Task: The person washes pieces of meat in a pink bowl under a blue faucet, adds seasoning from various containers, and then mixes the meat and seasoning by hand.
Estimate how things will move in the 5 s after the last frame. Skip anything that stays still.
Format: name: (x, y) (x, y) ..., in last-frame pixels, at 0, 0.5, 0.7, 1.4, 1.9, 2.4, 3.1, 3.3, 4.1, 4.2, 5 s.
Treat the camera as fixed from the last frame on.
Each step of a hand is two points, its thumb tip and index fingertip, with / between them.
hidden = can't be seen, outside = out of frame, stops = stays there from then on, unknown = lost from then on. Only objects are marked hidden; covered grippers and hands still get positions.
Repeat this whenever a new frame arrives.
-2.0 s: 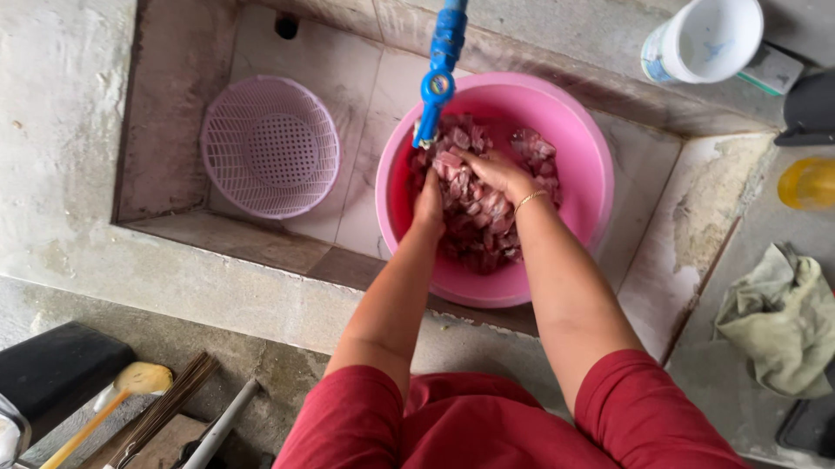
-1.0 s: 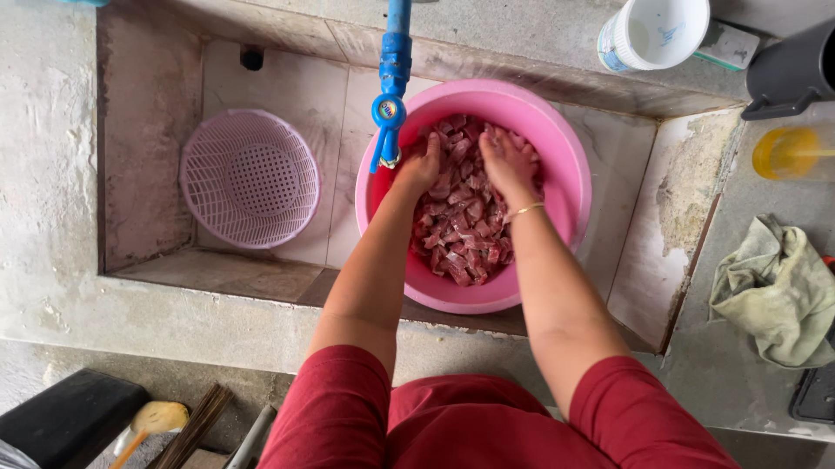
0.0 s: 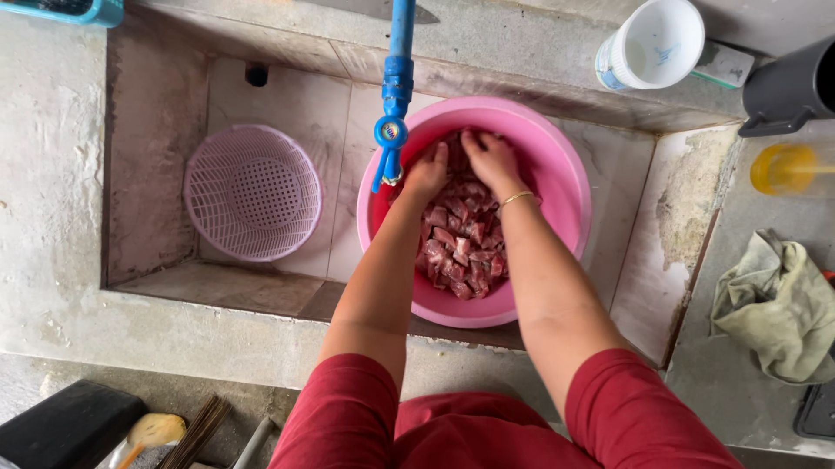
raw meat pieces: (463, 228) (465, 215) (474, 210) (462, 193) (469, 200) (466, 191) (465, 191) (467, 184) (470, 183) (470, 185) (479, 173)
pink plastic bowl: (474, 211) (474, 211) (474, 211) (474, 211) (474, 211) (474, 211) (474, 211) (474, 211) (474, 211) (474, 211) (487, 200)
left hand: (446, 141)/(443, 143) (461, 159)/(455, 171) (449, 159)/(427, 146) (449, 198)/(453, 199) (464, 178)/(441, 163) (444, 203)/(458, 211) (456, 176)/(422, 169) (429, 191)/(408, 191) (480, 179)/(459, 165) (482, 168)/(466, 155) (428, 214)/(432, 186)
right hand: (464, 136)/(479, 134) (472, 158)/(478, 159) (505, 141)/(508, 154) (467, 193)/(462, 193) (499, 175)/(501, 182) (462, 216)/(463, 211) (508, 165)/(519, 167) (500, 193)/(522, 183) (490, 181)/(487, 175) (499, 167)/(492, 171) (418, 215)/(412, 209)

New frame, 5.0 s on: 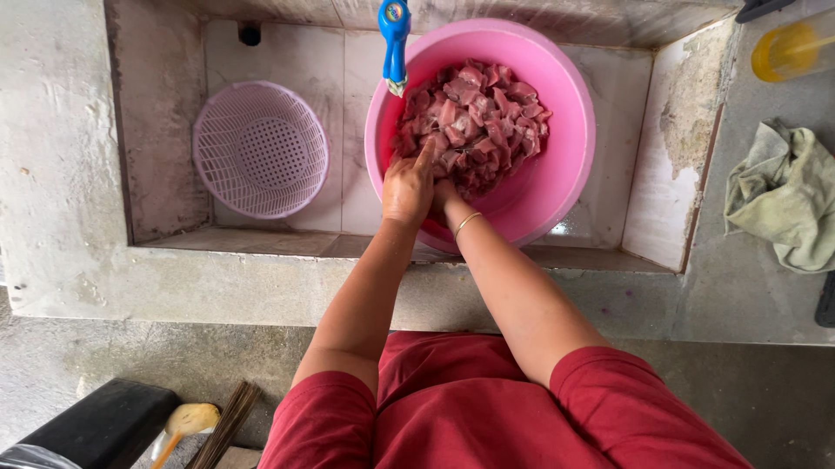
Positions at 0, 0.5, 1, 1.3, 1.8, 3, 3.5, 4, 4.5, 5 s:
raw meat pieces: (472, 128) (472, 129) (474, 143) (465, 147) (475, 147) (481, 174) (472, 164) (468, 174) (458, 160) (461, 159)
left hand: (424, 164)/(426, 134) (412, 173)/(421, 153) (404, 164)/(415, 150) (401, 158)/(414, 142) (395, 161)/(406, 129) (409, 147)/(436, 155) (473, 152)/(463, 155) (457, 102)/(451, 101) (457, 96)/(450, 106) (428, 155)/(436, 177)
right hand: (416, 176)/(409, 173) (456, 148)/(466, 99) (478, 185)/(468, 171) (464, 93)/(470, 83) (449, 205)/(444, 188) (427, 133)/(447, 117) (483, 164)/(483, 154) (472, 104)/(481, 100) (484, 107)/(484, 123) (466, 151)/(485, 157)

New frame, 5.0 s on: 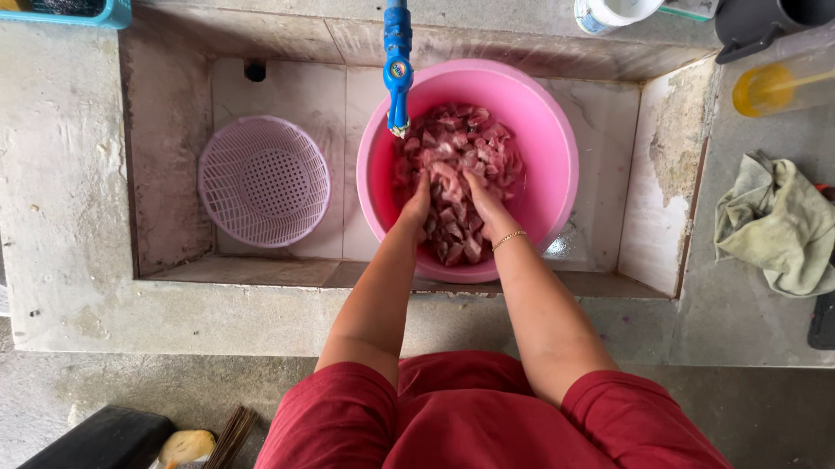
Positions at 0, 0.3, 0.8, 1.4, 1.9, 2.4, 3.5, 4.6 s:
raw meat pieces: (458, 176) (455, 166) (462, 160) (446, 166) (446, 166) (446, 166) (438, 197) (450, 181)
pink plastic bowl: (467, 171) (467, 171) (467, 171) (472, 159) (452, 160) (444, 159) (447, 172) (447, 172)
blue faucet handle: (397, 100) (397, 100) (397, 100) (397, 100) (434, 57) (443, 75) stops
left hand: (425, 172)/(433, 193) (448, 168)/(444, 160) (470, 141)/(456, 114) (418, 182)/(422, 165) (383, 163)/(382, 152) (390, 149)/(388, 136) (428, 148)/(425, 145) (407, 158)/(395, 141)
right hand: (463, 170)/(481, 175) (451, 178)/(454, 156) (490, 119)/(489, 129) (454, 106)/(460, 93) (432, 68)/(436, 27) (387, 120)/(382, 107) (434, 143)/(437, 128) (433, 202)/(420, 183)

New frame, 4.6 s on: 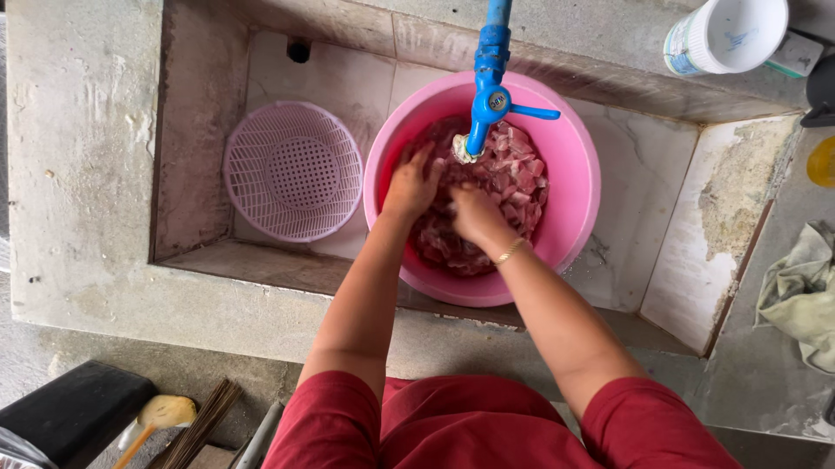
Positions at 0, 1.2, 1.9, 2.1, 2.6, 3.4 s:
raw meat pieces: (480, 193) (470, 208) (472, 192) (470, 195) (474, 195) (475, 189)
left hand: (439, 161)/(428, 140) (468, 139)/(454, 113) (458, 172)/(453, 178) (455, 163)/(451, 164) (444, 168)/(425, 172) (473, 135)/(452, 118)
right hand: (456, 209)/(446, 187) (467, 137)/(473, 115) (457, 166)/(455, 171) (476, 150)/(479, 146) (495, 175)/(527, 162) (503, 144)/(503, 146)

